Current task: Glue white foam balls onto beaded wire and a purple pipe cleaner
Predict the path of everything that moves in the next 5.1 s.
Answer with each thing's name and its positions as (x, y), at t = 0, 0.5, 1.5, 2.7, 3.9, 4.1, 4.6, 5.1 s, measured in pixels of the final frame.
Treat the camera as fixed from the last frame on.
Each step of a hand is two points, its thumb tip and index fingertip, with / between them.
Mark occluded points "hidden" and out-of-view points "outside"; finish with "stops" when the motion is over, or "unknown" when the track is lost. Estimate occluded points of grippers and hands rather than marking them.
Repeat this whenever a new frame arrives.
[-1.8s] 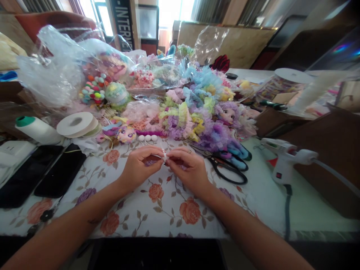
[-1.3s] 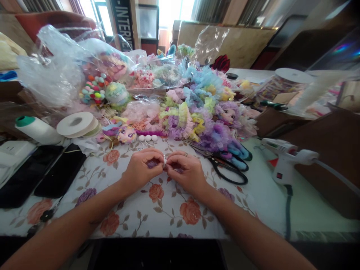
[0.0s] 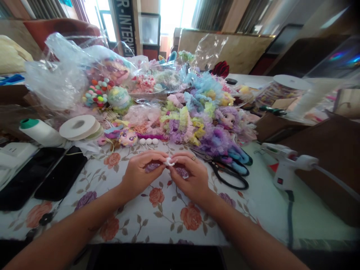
white foam ball: (155, 142) (155, 142) (155, 142) (154, 152) (174, 156) (173, 158) (172, 159) (168, 159)
white beaded wire: (172, 164) (169, 168) (177, 155) hidden hidden hidden hidden hidden
left hand: (165, 164)/(167, 162) (164, 165)/(167, 167) (158, 151)/(158, 151) (154, 154)/(153, 149) (153, 148)/(157, 137) (155, 151)/(155, 135) (166, 160)/(166, 151) (167, 162)/(167, 156)
right hand: (172, 165)/(169, 164) (173, 166)/(167, 166) (167, 161)/(169, 156) (173, 162)/(168, 157) (173, 160)/(174, 153) (173, 161)/(175, 155) (172, 163)/(172, 158) (169, 164)/(170, 159)

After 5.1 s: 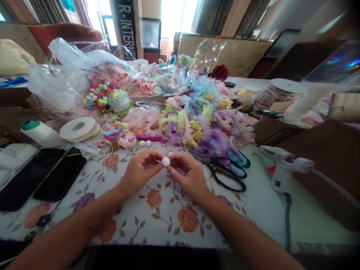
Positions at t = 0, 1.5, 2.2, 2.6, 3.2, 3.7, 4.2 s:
white foam ball: (166, 161) (165, 165) (166, 165) (164, 165) (166, 166) (164, 160) (158, 155)
left hand: (165, 163)/(165, 158) (167, 166)/(167, 164) (168, 166)/(168, 164) (168, 166)/(167, 163) (168, 166)/(167, 163) (164, 161)/(162, 158) (159, 154)/(158, 153)
right hand: (167, 165)/(168, 160) (165, 167)/(168, 167) (163, 165)/(167, 167) (163, 166)/(167, 166) (163, 166)/(169, 167) (173, 159)/(172, 160) (269, 171)/(280, 181)

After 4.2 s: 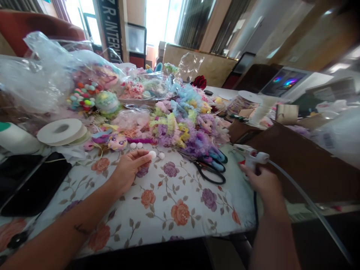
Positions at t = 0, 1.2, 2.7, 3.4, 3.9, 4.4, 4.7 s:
white hot glue gun: (252, 158) (184, 175) (183, 175) (180, 174) (255, 164) (253, 157) (247, 158)
white foam ball: (152, 155) (151, 152) (151, 152) (149, 151) (143, 147) (134, 139) (133, 139)
left hand: (153, 154)/(151, 153) (151, 153)/(148, 152) (152, 153)/(148, 153) (150, 151)/(146, 151) (144, 146)/(139, 145) (135, 139)/(130, 138) (135, 139)/(130, 138)
right hand: (241, 165)/(249, 172) (170, 184)/(170, 189) (172, 184)/(173, 202) (169, 183)/(168, 182) (235, 165)/(233, 168) (242, 165)/(250, 173) (205, 166)/(203, 165)

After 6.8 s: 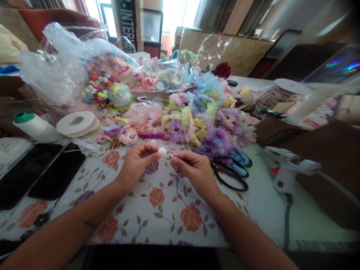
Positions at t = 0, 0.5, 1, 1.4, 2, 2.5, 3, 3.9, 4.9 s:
white foam ball: (162, 152) (163, 153) (165, 156) (165, 157) stops
left hand: (163, 153)/(159, 151) (166, 154)/(160, 152) (167, 158)/(163, 156) (167, 159)/(164, 157) (168, 159)/(163, 159) (168, 161)/(163, 160) (168, 161)/(164, 158) stops
right hand: (170, 158)/(170, 159) (171, 158)/(171, 161) (170, 162)/(172, 168) (170, 162)/(171, 167) (169, 162)/(171, 167) (170, 162)/(171, 168) (170, 161)/(170, 165) (171, 159)/(169, 163) (171, 161)/(167, 163)

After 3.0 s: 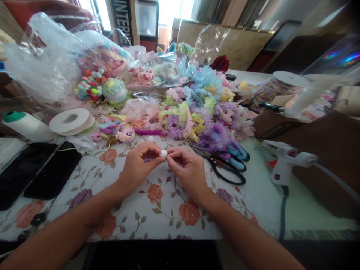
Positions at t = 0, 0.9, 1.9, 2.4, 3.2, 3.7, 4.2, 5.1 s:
white beaded wire: hidden hidden (164, 155) (172, 157) (169, 152) (166, 160) (172, 158) (163, 159)
right hand: (168, 157)/(167, 162) (168, 156)/(166, 159) (169, 157)/(164, 159) (169, 156)/(167, 153) (168, 155)/(167, 155) (167, 159)/(164, 159) (166, 156)/(165, 154) (167, 157)/(163, 157)

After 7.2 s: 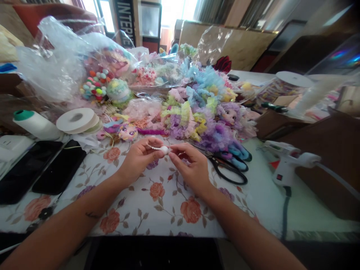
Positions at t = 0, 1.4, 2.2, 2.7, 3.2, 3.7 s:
white foam ball: (164, 151) (169, 150) (177, 146) (179, 145) hidden hidden
white beaded wire: (154, 147) (157, 148) (167, 145) (170, 141) hidden hidden
left hand: (165, 151)/(164, 146) (169, 156)/(166, 143) (157, 143)/(156, 131) (144, 133)/(145, 129) (156, 150)/(161, 145) (161, 147)/(160, 139)
right hand: (170, 153)/(168, 150) (169, 153)/(172, 148) (178, 146)/(179, 142) (179, 142)/(179, 143) (173, 151)/(172, 144) (175, 148)/(173, 144)

